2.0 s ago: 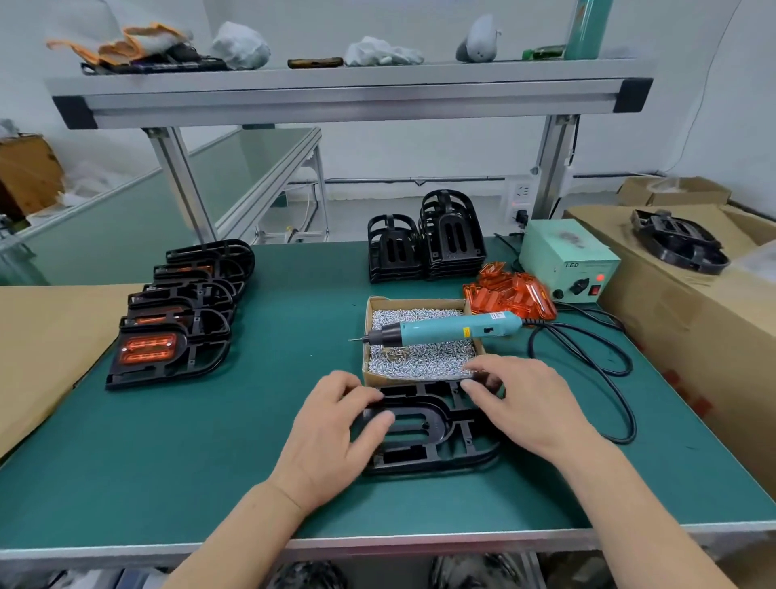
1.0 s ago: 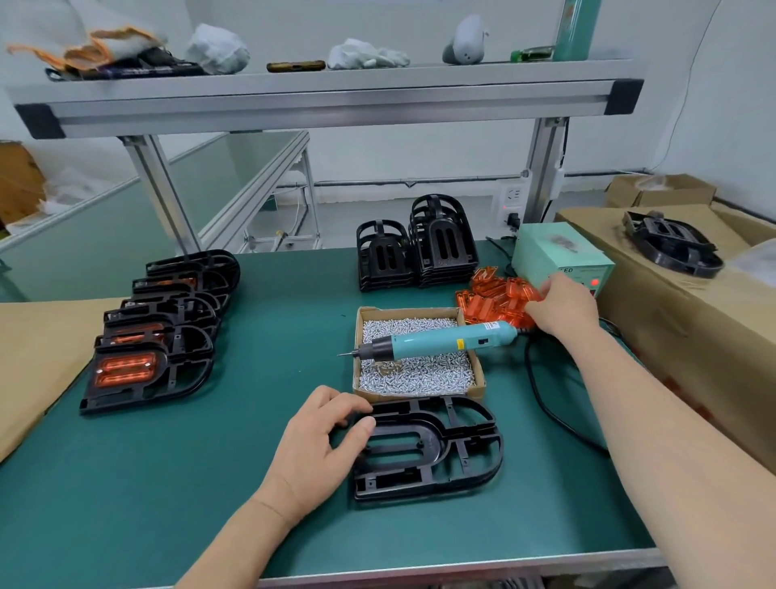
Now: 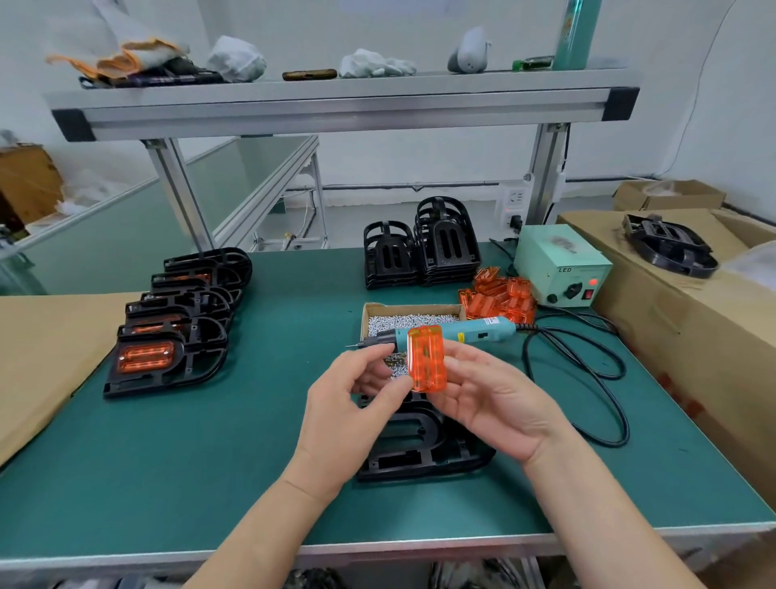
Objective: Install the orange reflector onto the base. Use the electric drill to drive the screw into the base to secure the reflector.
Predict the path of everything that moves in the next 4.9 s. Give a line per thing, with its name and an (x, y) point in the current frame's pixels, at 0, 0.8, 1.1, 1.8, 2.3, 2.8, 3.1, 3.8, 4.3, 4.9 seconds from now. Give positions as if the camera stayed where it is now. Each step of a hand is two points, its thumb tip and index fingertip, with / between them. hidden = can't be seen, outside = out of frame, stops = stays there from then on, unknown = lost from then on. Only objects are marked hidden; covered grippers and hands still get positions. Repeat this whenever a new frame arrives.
orange reflector: (426, 358) (420, 380) (410, 363) (399, 396) (398, 421) (395, 429) stops
teal electric screwdriver: (444, 332) (444, 332) (444, 332) (444, 332) (444, 332) (444, 332) (444, 332) (444, 332) (439, 330) (483, 311)
left hand: (403, 381)/(395, 348) (405, 381)/(409, 317) (429, 388)/(397, 346) (393, 412)/(400, 372) (371, 435)/(388, 397) (363, 431)/(377, 421) (367, 430)/(378, 425) (397, 431)/(395, 432) (398, 425)/(400, 427) (373, 344)/(370, 335)
right hand: (438, 362)/(413, 342) (429, 368)/(401, 366) (423, 371)/(403, 354) (428, 392)/(424, 386) (415, 414)/(415, 412) (410, 420)/(413, 424) (407, 423)/(411, 425) (440, 342)/(439, 343) (438, 313)/(429, 329) (485, 288)/(479, 300)

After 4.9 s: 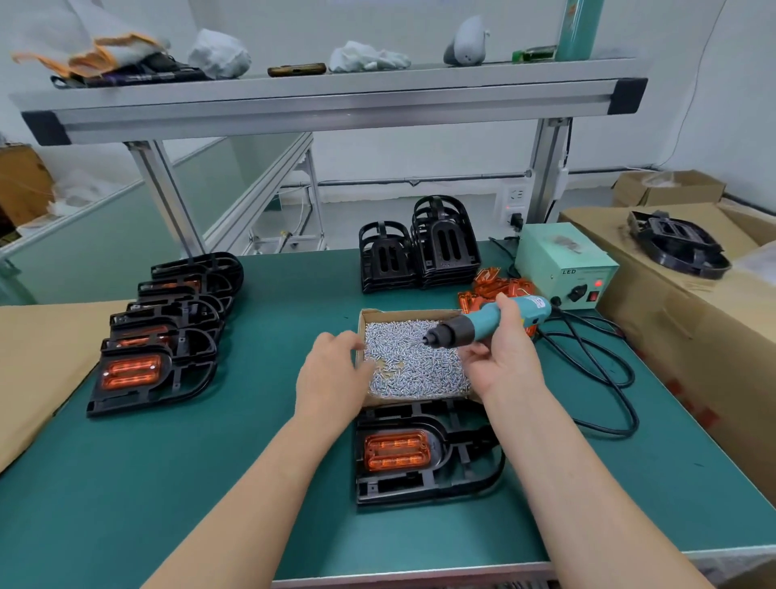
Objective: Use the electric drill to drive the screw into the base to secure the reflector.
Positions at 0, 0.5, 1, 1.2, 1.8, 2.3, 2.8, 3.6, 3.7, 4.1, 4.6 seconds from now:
teal electric screwdriver: (485, 322) (492, 331) (499, 335) (498, 336) (515, 342) (516, 353) (511, 358) (511, 362) (511, 362) (506, 363) (511, 356)
small silver screw: hidden hidden hidden (395, 379) (399, 417) (399, 424) (398, 426) (398, 424) (398, 423) (401, 423) (398, 414)
left hand: (369, 355)/(367, 345) (400, 368)/(401, 368) (392, 367)/(399, 364) (392, 376)/(397, 371) (396, 422)/(394, 418) (400, 430)/(395, 427) (399, 431)/(393, 432) (400, 428)/(393, 433) (400, 428)/(393, 433) (404, 427)/(398, 431) (394, 415)/(391, 388)
right hand: (486, 294)/(481, 308) (483, 296)/(486, 310) (484, 295)/(492, 304) (484, 292)/(489, 302) (501, 298)/(509, 308) (502, 307)/(510, 320) (498, 312)/(506, 322) (497, 319)/(502, 334) (496, 320)/(502, 335) (490, 322)/(497, 335) (500, 312)/(505, 325)

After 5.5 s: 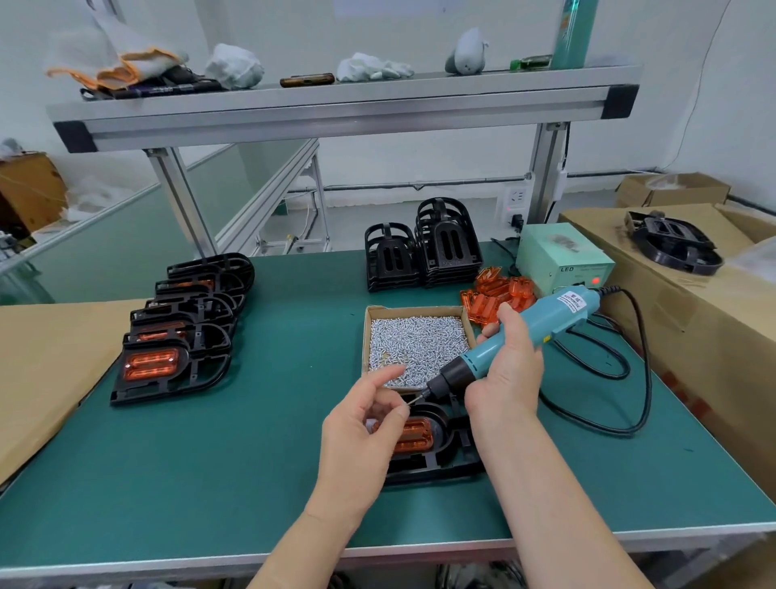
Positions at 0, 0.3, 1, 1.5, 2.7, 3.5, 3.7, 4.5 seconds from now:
teal electric screwdriver: (513, 341) (515, 337) (498, 311) (473, 310) (458, 307) (532, 352) stops
left hand: (403, 407)/(408, 368) (403, 414)/(418, 361) (413, 438)/(424, 441) (412, 441)/(424, 442) (412, 437)/(421, 445) (412, 436)/(418, 451) (409, 436)/(419, 443) (395, 361)/(399, 368)
right hand: (495, 304)/(507, 311) (497, 300)/(507, 310) (462, 294)/(474, 303) (436, 300)/(446, 308) (421, 311)/(429, 318) (545, 324)/(528, 332) (533, 325)/(519, 335) (532, 326)/(521, 335)

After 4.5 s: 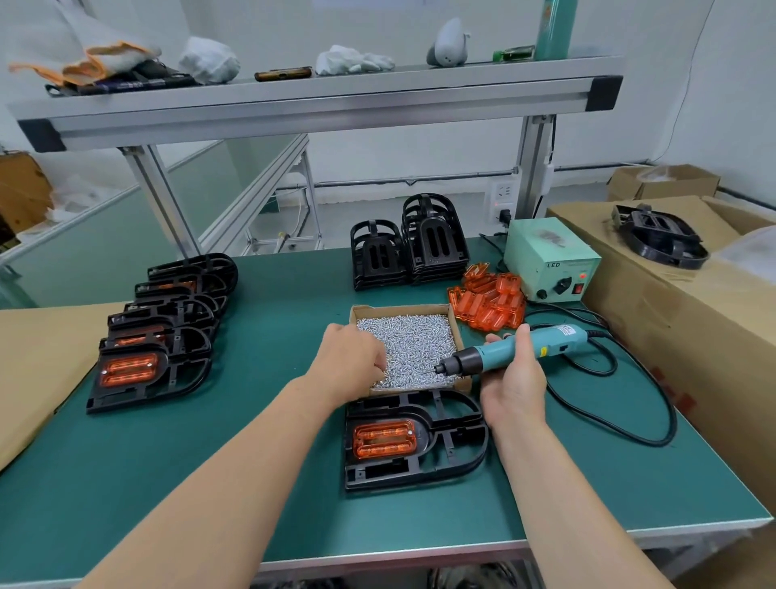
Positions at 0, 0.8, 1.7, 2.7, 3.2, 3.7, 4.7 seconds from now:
teal electric screwdriver: (512, 349) (513, 349) (513, 350) (484, 332) (462, 332) (460, 336) (452, 344)
small silver screw: hidden hidden hidden (377, 404) (363, 408) (359, 406) (357, 409)
left hand: (379, 362)/(384, 369) (382, 350)/(378, 364) (375, 364)/(372, 336) (369, 412)/(373, 408) (361, 416)/(360, 411) (354, 415)/(355, 412) (350, 417)/(362, 396)
right hand: (517, 324)/(507, 333) (516, 324)/(507, 332) (516, 323)/(507, 332) (474, 293)/(475, 304) (451, 297)/(450, 307) (449, 299)/(445, 312) (439, 309)/(439, 317)

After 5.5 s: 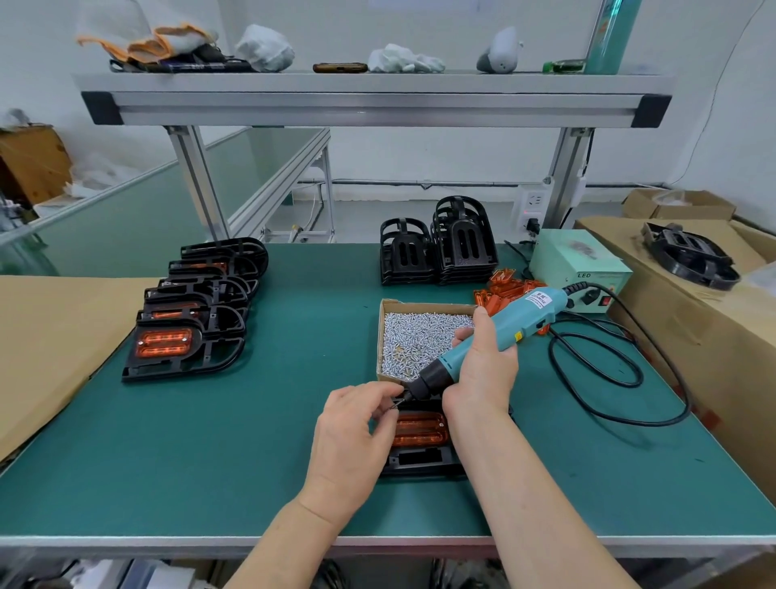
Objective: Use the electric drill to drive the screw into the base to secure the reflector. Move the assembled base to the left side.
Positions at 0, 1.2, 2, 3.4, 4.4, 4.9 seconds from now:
teal electric screwdriver: (487, 340) (491, 319) (447, 307) (422, 303) (460, 327) (462, 328)
small silver screw: (396, 403) (398, 419) hidden hidden hidden hidden
left hand: (390, 414)/(403, 389) (412, 466)/(384, 384) stops
right hand: (474, 309)/(477, 318) (466, 296)/(476, 304) (414, 297)/(424, 301) (384, 303)/(394, 309) (460, 311)/(455, 317) (464, 336)/(462, 337)

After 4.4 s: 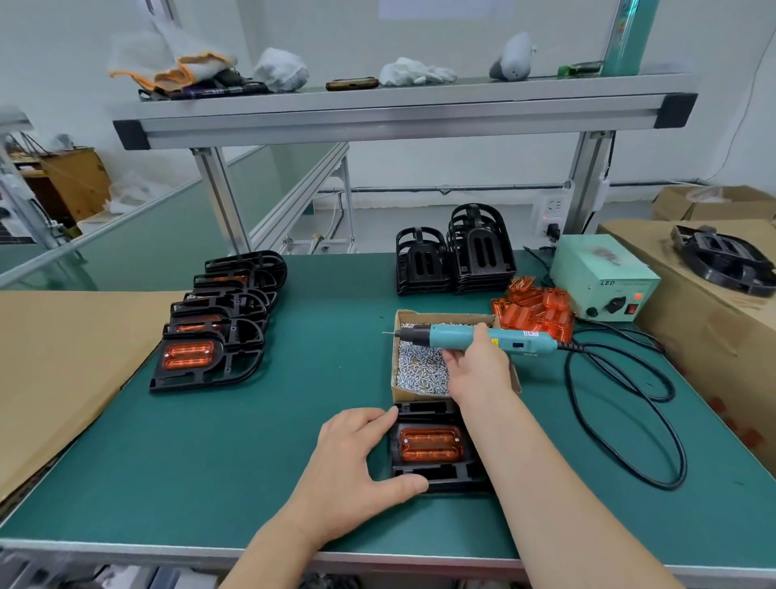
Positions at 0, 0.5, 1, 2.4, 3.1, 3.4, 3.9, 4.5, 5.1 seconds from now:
black plastic base: (453, 447) (453, 447) (462, 448) (283, 368) (212, 358) (207, 367) (198, 370) (184, 357) (184, 357)
orange reflector: (430, 443) (430, 443) (431, 446) (257, 371) (190, 360) (188, 365) (176, 372) (166, 357) (164, 358)
black base with orange reflector: (209, 353) (209, 353) (209, 353) (209, 353) hidden hidden hidden (197, 333) (197, 331)
left hand: (424, 483)/(400, 400) (423, 479)/(397, 400) (423, 479)/(399, 400) (273, 403)/(239, 397) (195, 384)/(178, 390) (202, 369)/(174, 398) (257, 383)/(203, 372) (230, 372)/(191, 357) (253, 358)/(171, 356)
right hand: (475, 322)/(471, 328) (479, 348)/(478, 349) (521, 378)/(531, 397) (358, 389)/(362, 349) (358, 391)/(351, 375) (361, 389)/(353, 373) (362, 390)/(351, 377) stops

